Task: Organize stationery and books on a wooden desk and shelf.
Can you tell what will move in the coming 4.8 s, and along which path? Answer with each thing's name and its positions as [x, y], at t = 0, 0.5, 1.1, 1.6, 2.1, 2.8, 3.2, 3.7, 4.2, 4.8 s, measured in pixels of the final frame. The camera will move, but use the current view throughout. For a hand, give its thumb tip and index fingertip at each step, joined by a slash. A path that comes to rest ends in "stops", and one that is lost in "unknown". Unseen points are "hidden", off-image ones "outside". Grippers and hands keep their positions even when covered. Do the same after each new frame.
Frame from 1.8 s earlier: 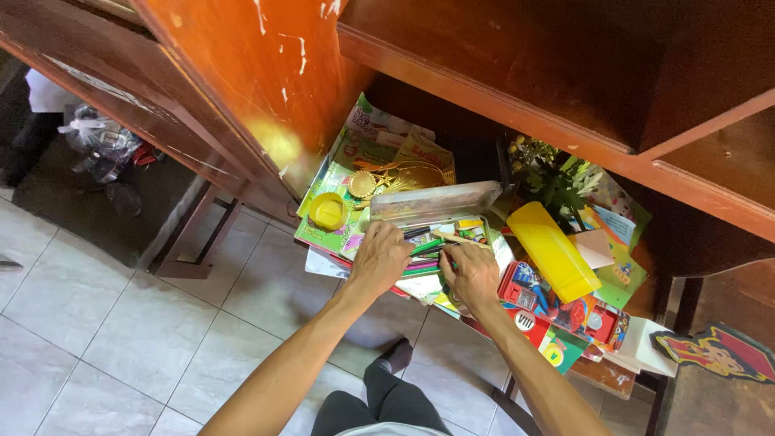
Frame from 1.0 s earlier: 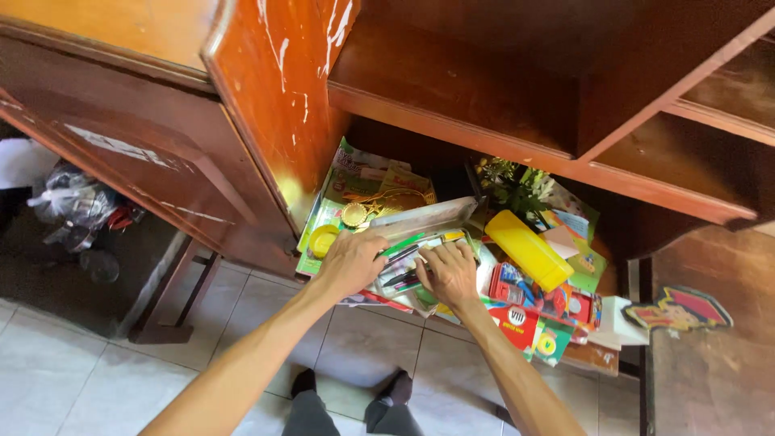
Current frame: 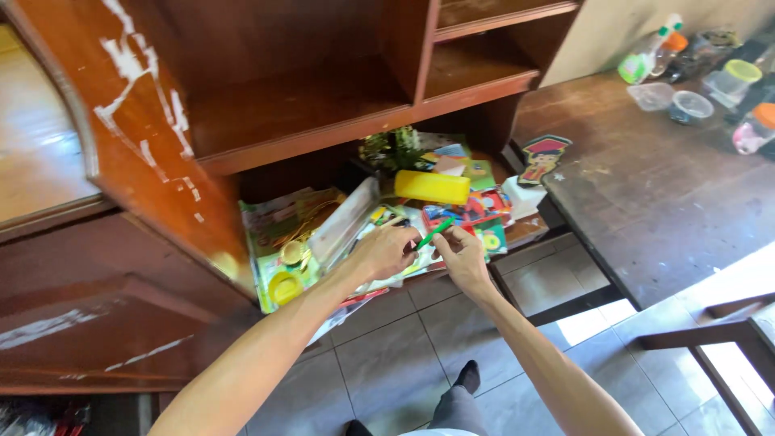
yellow cylindrical pencil holder: [432, 187] [432, 187] [433, 182] [446, 179] [443, 183] [446, 188] [435, 168] [431, 165] stops
bright green pen: [432, 235] [474, 187] [452, 176] [437, 154] [451, 152] [454, 180] hidden hidden hidden hidden
left hand: [414, 256]/[415, 246] [463, 204]/[461, 196] [452, 194]/[444, 188] [442, 173]/[434, 167] [461, 161]/[453, 154] [458, 197]/[446, 160] [449, 170]/[430, 141] [438, 162]/[427, 139] [441, 163]/[424, 137] [398, 187]/[386, 168]
right hand: [435, 238]/[433, 239] [486, 206]/[488, 186] [466, 199]/[465, 161] [464, 190]/[459, 151] [454, 193]/[447, 161] [454, 195]/[449, 163] [443, 177]/[434, 148] [446, 174]/[433, 132] [459, 168]/[447, 124] [415, 174]/[409, 156]

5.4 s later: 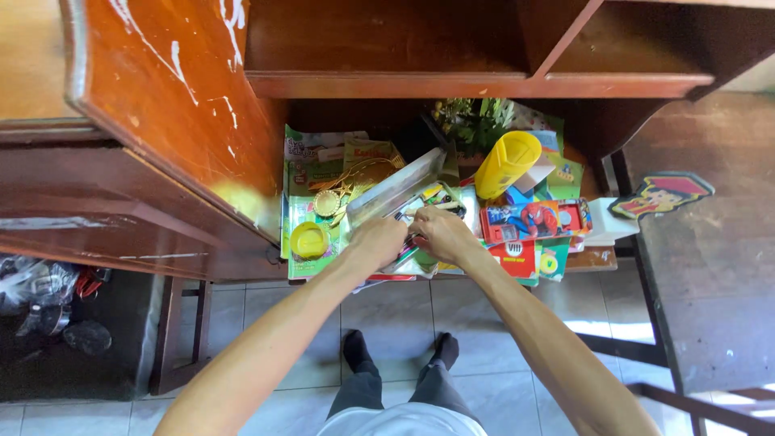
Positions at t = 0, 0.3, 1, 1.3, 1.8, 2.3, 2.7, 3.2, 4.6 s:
yellow cylindrical pencil holder: [506, 165] [506, 165] [506, 165] [506, 165] [506, 165] [506, 165] [506, 165] [506, 165] [523, 173]
black pen: hidden [398, 218] [423, 205] [438, 197] [453, 141] [507, 186] [541, 214] [531, 177] hidden
left hand: [392, 240]/[392, 240] [396, 253]/[390, 247] [390, 254]/[384, 243] [411, 232]/[410, 233] [409, 191]/[406, 177] [457, 226]/[449, 211] [492, 241]/[487, 225] [523, 174]/[524, 164] [517, 180]/[524, 138]
right hand: [418, 243]/[411, 231] [420, 238]/[409, 228] [421, 241]/[413, 228] [443, 210]/[436, 193] [452, 165]/[468, 150] [509, 185]/[532, 165] [564, 209]/[589, 188] [565, 184]/[573, 175] [530, 187]/[547, 135]

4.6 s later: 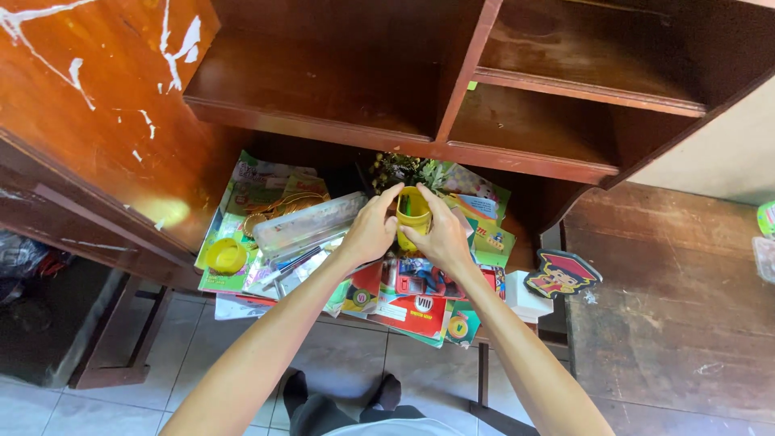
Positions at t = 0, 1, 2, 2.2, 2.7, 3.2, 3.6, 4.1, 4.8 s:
yellow cylindrical pencil holder: [413, 217] [393, 217] [393, 249] [404, 256] [471, 314] [525, 321] [529, 301] [530, 295] [529, 305]
black pen: hidden hidden [367, 260] hidden hidden hidden hidden [540, 300] [540, 300]
left hand: [391, 220]/[399, 183] [373, 214]/[378, 180] [372, 263]/[374, 224] [386, 285]/[382, 228] [473, 355]/[478, 293] [540, 356]/[529, 308] [546, 328]/[535, 288] [549, 321]/[534, 279] [542, 305]/[536, 294]
right hand: [402, 228]/[421, 183] [393, 230]/[404, 184] [380, 265]/[395, 227] [390, 291]/[403, 245] [451, 350]/[478, 301] [524, 346]/[536, 317] [525, 322]/[533, 294] [522, 324]/[534, 288] [585, 320]/[602, 286]

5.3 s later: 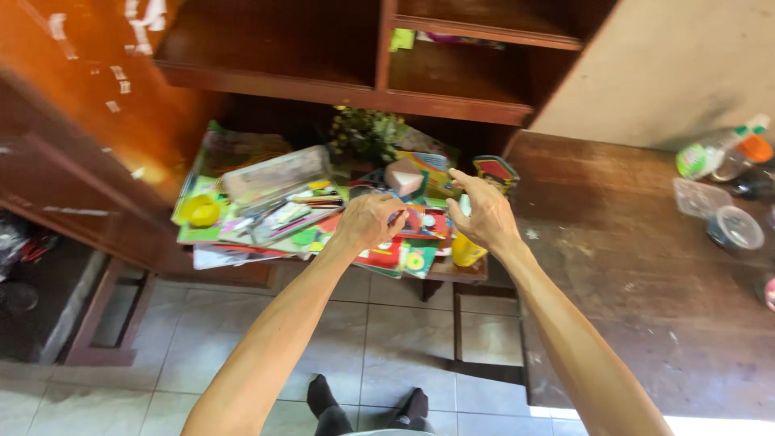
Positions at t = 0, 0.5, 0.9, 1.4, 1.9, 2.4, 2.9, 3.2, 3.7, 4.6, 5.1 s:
black pen with white cap: hidden hidden hidden hidden hidden hidden hidden hidden [275, 157] [312, 183] [432, 222]
left hand: [404, 213]/[400, 212] [266, 209]/[261, 209] [265, 209]/[261, 209] [293, 213]/[290, 210] [296, 206]/[291, 208] [282, 196]/[279, 201] [270, 207]/[259, 204] [265, 208]/[258, 207] [265, 180]/[252, 174] [286, 205]/[285, 198] [383, 229]/[389, 218]
right hand: [450, 203]/[453, 170] [319, 206]/[317, 185] [315, 209]/[315, 201] [310, 206]/[311, 203] [307, 206]/[310, 204] [299, 206]/[298, 192] [281, 198]/[281, 191] [280, 198]/[279, 190] [276, 162]/[272, 154] [311, 179]/[315, 181] [428, 219]/[430, 219]

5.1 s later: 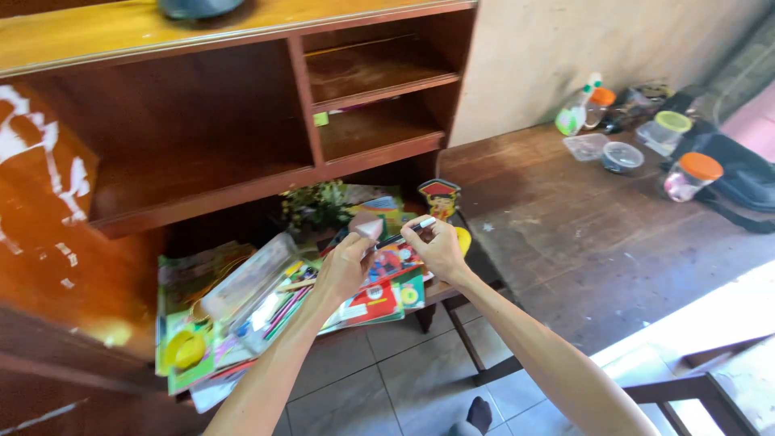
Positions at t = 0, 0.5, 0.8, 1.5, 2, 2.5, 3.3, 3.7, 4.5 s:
yellow cylindrical pencil holder: [460, 241] [460, 241] [460, 241] [460, 241] [460, 241] [460, 241] [440, 229] stops
black pen with white cap: [409, 231] [446, 214] [453, 206] [446, 206] [446, 192] [458, 190] [459, 192] hidden hidden
left hand: [374, 255]/[375, 244] [422, 231]/[416, 221] [431, 221]/[425, 216] [441, 230]/[431, 230] [447, 211]/[437, 209] [451, 214]/[446, 204] [459, 221]/[442, 201] [458, 228]/[439, 207] [457, 228]/[439, 205]
right hand: [405, 231]/[406, 231] [456, 203]/[452, 208] [462, 201]/[461, 200] [452, 206]/[447, 204] [453, 195]/[452, 188] [460, 191]/[458, 185] [458, 195]/[457, 189] [451, 209]/[444, 198] [452, 209]/[444, 204]

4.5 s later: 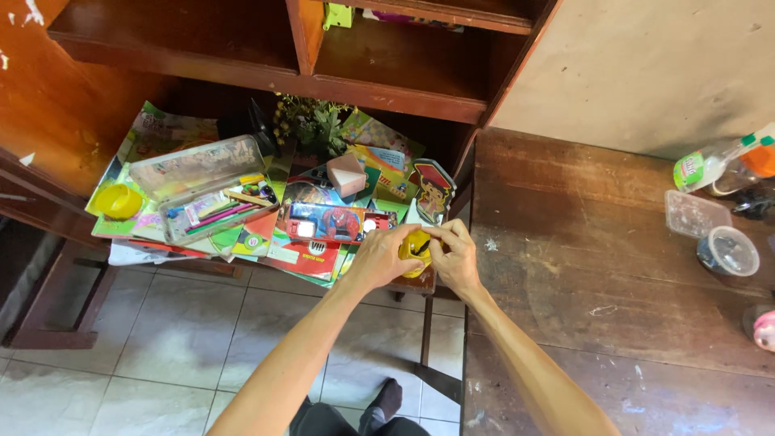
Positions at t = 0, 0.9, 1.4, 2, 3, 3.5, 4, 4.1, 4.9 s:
green pencil: hidden hidden hidden hidden [228, 204] [212, 184] [156, 138] [160, 139] [303, 191]
left hand: [420, 265]/[417, 225] [266, 271]/[268, 256] [178, 257]/[183, 241] [206, 217]/[215, 210] [212, 215]/[210, 206] [192, 196]/[195, 194] [136, 171]/[145, 166] [139, 180]/[144, 165] [267, 229]/[279, 213]
right hand: [433, 238]/[426, 228] [277, 238]/[270, 224] [216, 227]/[214, 215] [239, 226]/[244, 216] [245, 212]/[245, 195] [236, 198]/[243, 197] [148, 149]/[155, 135] [152, 145]/[159, 141] [295, 190]/[301, 185]

